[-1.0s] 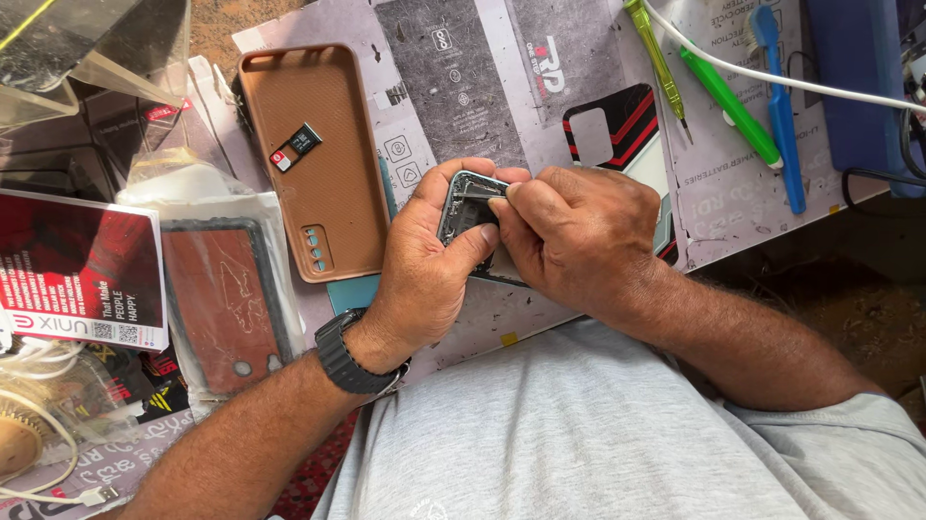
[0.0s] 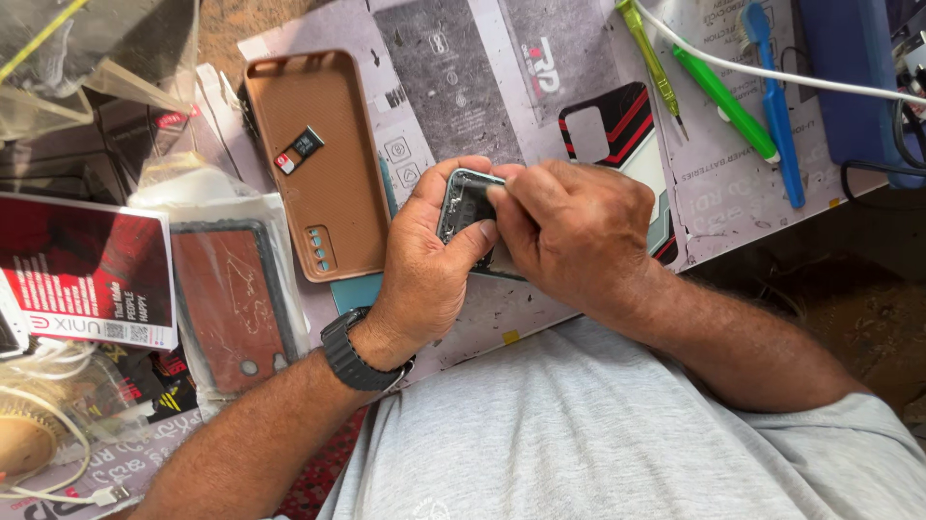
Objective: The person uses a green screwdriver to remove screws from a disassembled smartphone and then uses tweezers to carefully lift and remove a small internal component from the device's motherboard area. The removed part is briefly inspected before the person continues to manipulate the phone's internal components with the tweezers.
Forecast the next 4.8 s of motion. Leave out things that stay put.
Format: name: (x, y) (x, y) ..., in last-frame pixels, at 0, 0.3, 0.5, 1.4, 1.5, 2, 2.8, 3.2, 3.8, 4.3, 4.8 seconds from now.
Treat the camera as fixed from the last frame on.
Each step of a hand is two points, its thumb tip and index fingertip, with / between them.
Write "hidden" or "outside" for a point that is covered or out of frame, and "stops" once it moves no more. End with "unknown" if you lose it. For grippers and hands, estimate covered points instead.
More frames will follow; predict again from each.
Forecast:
right hand: (489, 190)/(519, 204) (488, 193)/(505, 188) (487, 185)/(511, 194) (495, 184)/(511, 186) (495, 185)/(509, 187) (489, 192)/(513, 195) (492, 185)/(518, 197) (493, 180)/(525, 197) (503, 185)/(529, 196) (492, 189)/(520, 200) (496, 189)/(518, 197)

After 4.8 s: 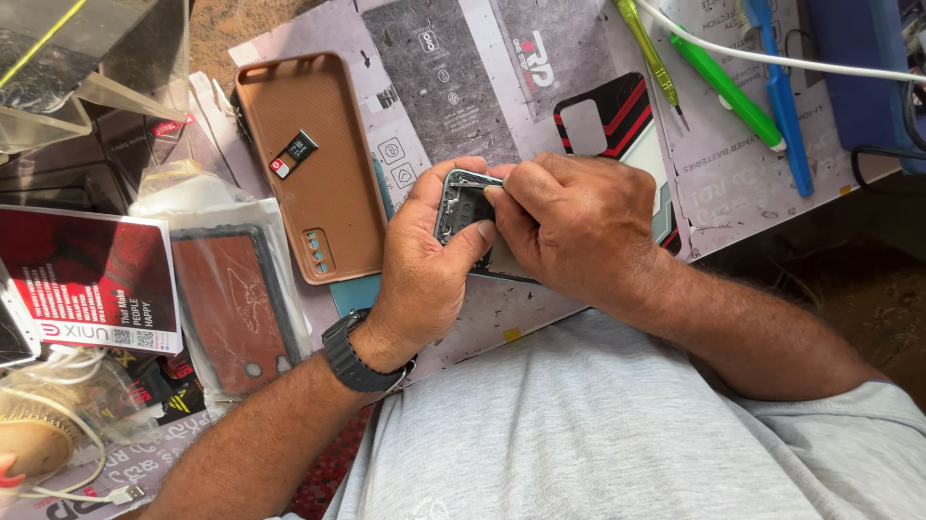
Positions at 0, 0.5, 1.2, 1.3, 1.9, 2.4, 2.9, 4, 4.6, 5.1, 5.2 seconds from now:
dark metal tweezers: (486, 183) (484, 182) (490, 174) (487, 175) (486, 185) (480, 197) (486, 181) (482, 183) (476, 179) (504, 192) (489, 188)
right hand: (489, 187)/(512, 195) (483, 191)/(514, 201) (490, 174)/(522, 190) (491, 174)/(524, 191) (487, 194)/(512, 197) (484, 197)/(515, 204) (492, 184)/(526, 198) (484, 187)/(524, 194) (476, 179)/(517, 192) (483, 196)/(481, 164) (480, 192)/(466, 166)

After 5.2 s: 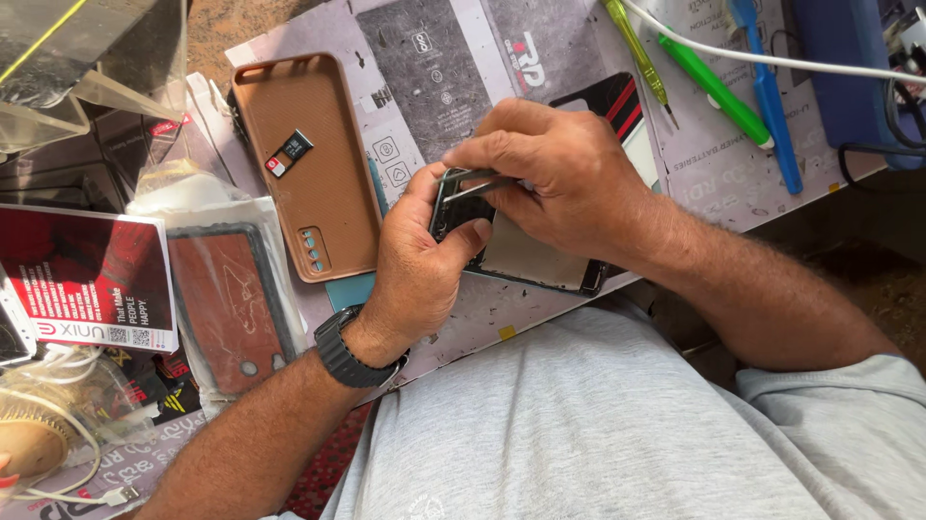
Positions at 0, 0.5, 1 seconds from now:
disassembled smartphone: (469, 209) (462, 217) (450, 223)
dark metal tweezers: (485, 183) (438, 202) (437, 201)
right hand: (476, 187)/(462, 161) (468, 205)/(464, 169) (447, 204)/(462, 162)

